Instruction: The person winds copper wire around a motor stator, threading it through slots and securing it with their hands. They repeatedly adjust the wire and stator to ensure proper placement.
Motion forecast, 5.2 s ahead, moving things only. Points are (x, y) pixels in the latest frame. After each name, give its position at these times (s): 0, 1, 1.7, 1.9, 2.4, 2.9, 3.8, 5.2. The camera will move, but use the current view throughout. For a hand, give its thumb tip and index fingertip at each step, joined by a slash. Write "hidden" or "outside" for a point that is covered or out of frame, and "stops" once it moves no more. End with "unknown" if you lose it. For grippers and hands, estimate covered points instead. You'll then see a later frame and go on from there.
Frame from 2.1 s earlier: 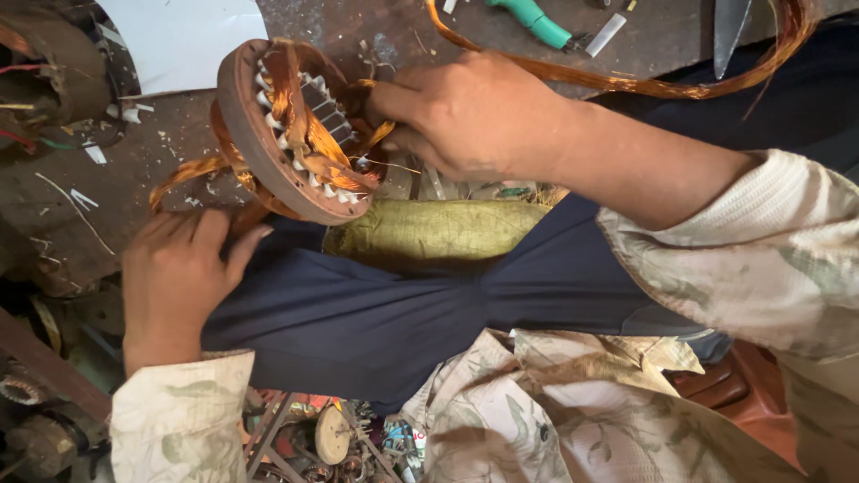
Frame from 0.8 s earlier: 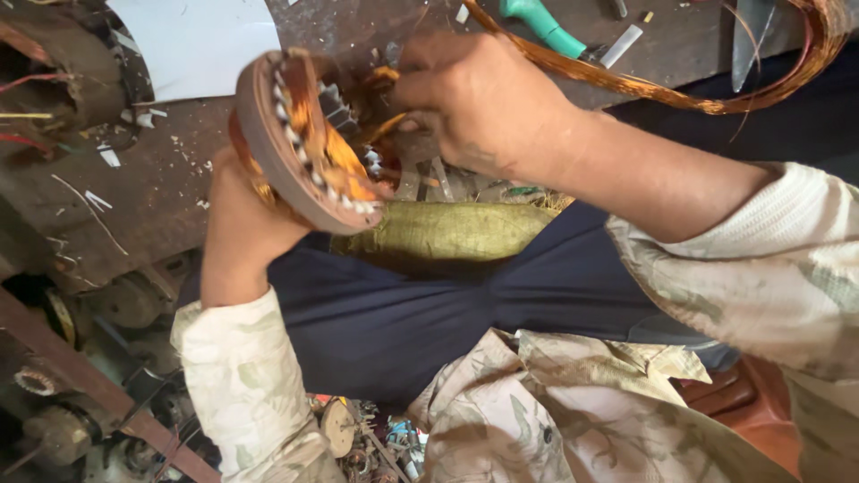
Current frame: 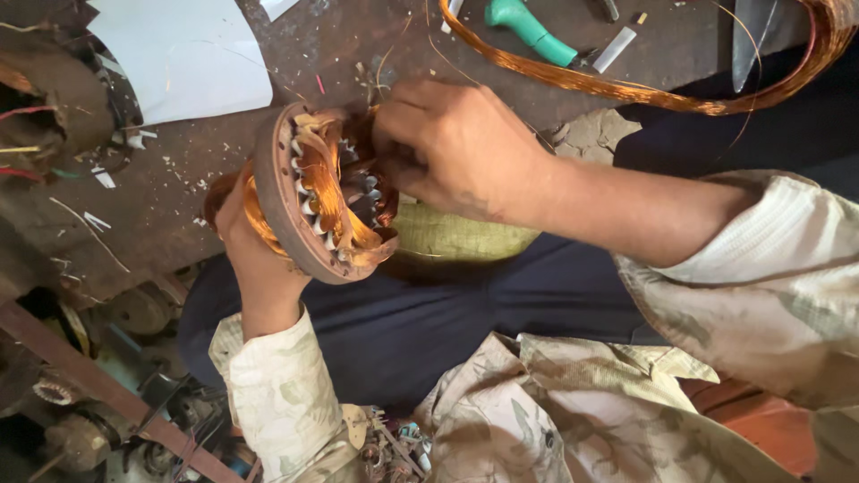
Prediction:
small copper wire coil: (309, 174) (321, 172) (326, 171) (325, 166) (326, 174) (326, 177) (353, 167) (326, 177)
left hand: (326, 190)/(291, 151) (353, 196)/(307, 144) (349, 198)/(306, 156) (331, 199)/(295, 173) (346, 194)/(310, 165) (332, 198)/(283, 151) (322, 125)/(310, 91) (334, 203)/(287, 162)

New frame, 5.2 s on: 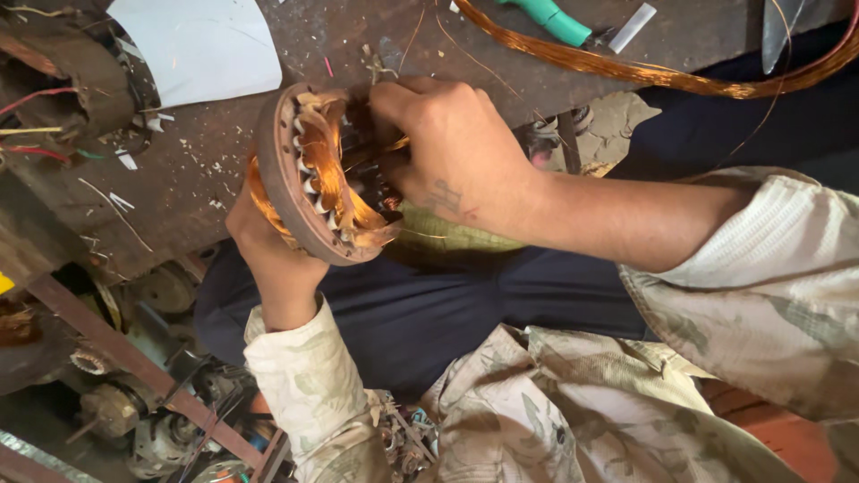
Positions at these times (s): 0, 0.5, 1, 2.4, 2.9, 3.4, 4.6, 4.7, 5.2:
round motor stator with copper windings: (323, 174) (310, 157) (332, 171) (346, 172) (323, 162) (339, 136) (328, 129) stops
small copper wire coil: (329, 158) (325, 140) (326, 147) (279, 184) stops
left hand: (340, 187)/(294, 146) (345, 176)/(297, 144) (343, 172)/(301, 132) (301, 201)/(249, 146) (306, 213)/(239, 144) (374, 201)/(282, 117) (291, 182)/(287, 129) (289, 184)/(286, 126) (279, 179)/(273, 104)

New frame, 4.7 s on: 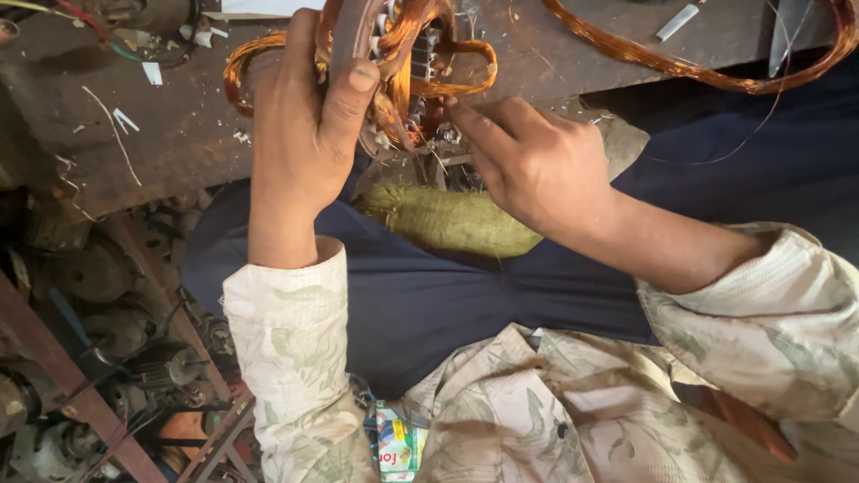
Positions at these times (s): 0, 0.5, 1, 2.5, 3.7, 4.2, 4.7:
small copper wire coil: (360, 74) (360, 74) (360, 74) (371, 82) (378, 75) (381, 87) (383, 76)
left hand: (361, 83)/(343, 48) (354, 74)/(336, 21) (357, 84)/(342, 21) (364, 60)/(343, 1) (393, 95)/(354, 30) (356, 116)/(346, 32) (345, 102)/(370, 76)
right hand: (471, 141)/(454, 107) (470, 134)/(450, 106) (468, 131)/(457, 104) (455, 122)/(463, 97) (472, 124)/(468, 105) unknown

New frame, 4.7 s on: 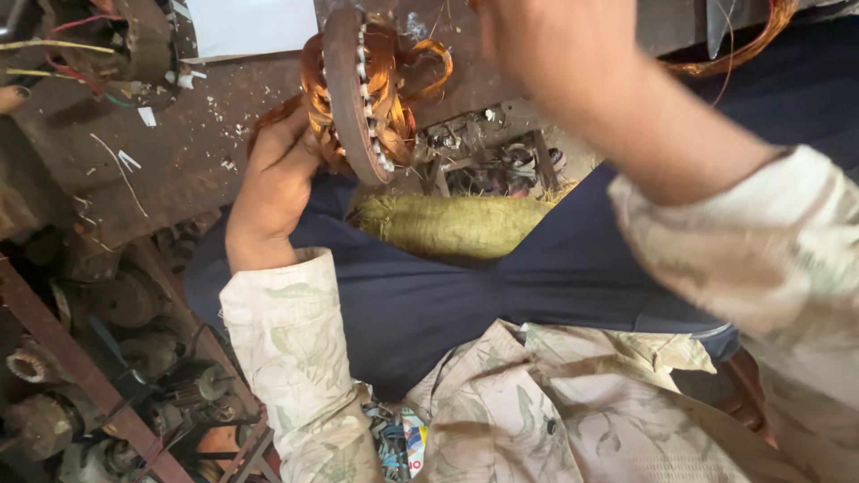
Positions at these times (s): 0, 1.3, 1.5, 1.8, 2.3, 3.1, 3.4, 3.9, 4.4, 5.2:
round motor stator with copper windings: (357, 97) (338, 111) (342, 113) (336, 108) (348, 117) (333, 120) (336, 114) (338, 106) (332, 122) (348, 119)
small copper wire coil: (349, 99) (338, 91) (336, 95) (328, 98) (329, 104) (317, 112) (308, 106) (309, 110) (310, 113) (318, 115)
left hand: (324, 126)/(344, 100) (352, 113)/(325, 68) (343, 117)/(320, 77) (334, 117)/(313, 91) (357, 115)/(329, 70) (347, 130)/(323, 89) (349, 128)/(306, 74) (368, 145)/(329, 93) (343, 124)/(304, 82) (359, 127)/(309, 78)
right hand: (487, 29)/(484, 13) (394, 109)/(405, 82) (409, 112)/(397, 99) (407, 121)/(403, 102) (413, 122)/(405, 101) (405, 126)/(399, 98) (401, 122)/(413, 102) (401, 124)/(411, 98) (403, 131)/(410, 99) (442, 121)/(411, 98)

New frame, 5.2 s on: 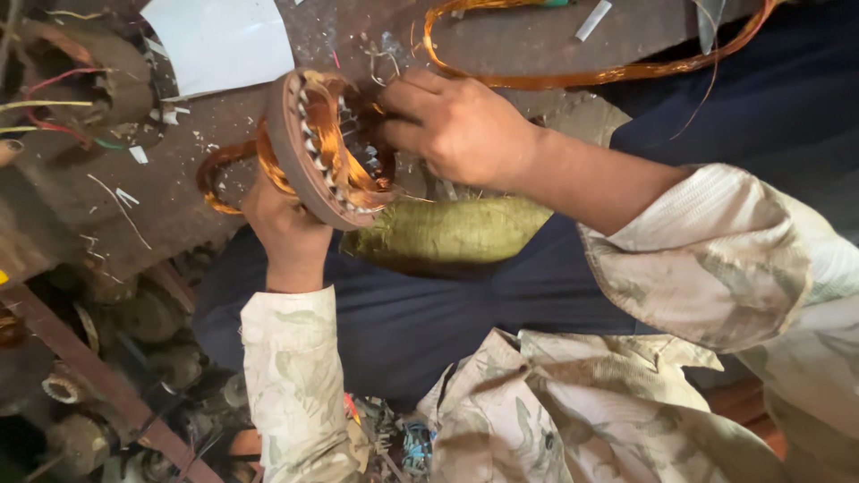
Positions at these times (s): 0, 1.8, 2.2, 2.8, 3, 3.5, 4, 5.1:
round motor stator with copper windings: (327, 149) (311, 129) (300, 145) (316, 168) (316, 168) (314, 163) (326, 152) (330, 150)
small copper wire coil: (295, 150) (287, 151) (272, 164) (269, 195) (269, 195) (267, 168) (276, 138) (282, 135)
small white insulation strip: hidden hidden hidden (356, 130) (353, 121) (406, 122) hidden hidden
left hand: (339, 156)/(282, 116) (293, 181)/(238, 127) (281, 118)/(261, 69) (359, 125)/(338, 113) (354, 113)/(330, 113) (295, 149)/(289, 87) (308, 180)/(308, 109) (310, 177)/(308, 104)
right hand: (420, 143)/(386, 124) outside outside/(486, 1) (385, 108)/(386, 85) (385, 110)/(386, 64) (425, 130)/(419, 111) (397, 159)/(385, 141) (391, 164)/(382, 136)

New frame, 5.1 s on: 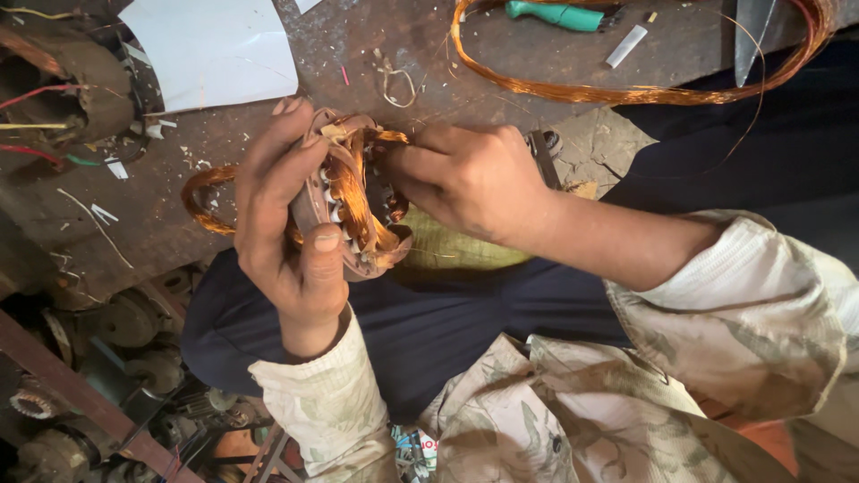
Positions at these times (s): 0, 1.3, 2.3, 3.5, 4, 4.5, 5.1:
round motor stator with copper windings: (348, 195) (354, 200) (339, 187) stops
left hand: (328, 230)/(322, 141) (325, 227)/(319, 143) (337, 180)/(308, 156) (337, 179)/(312, 156) (329, 172)/(311, 153) (336, 176)/(318, 148) (335, 166)/(319, 148)
right hand: (403, 190)/(395, 163) (405, 194)/(417, 174) (408, 200)/(401, 162) (419, 187)/(408, 168) (404, 192)/(406, 169) (406, 192)/(398, 156) (399, 190)/(392, 166)

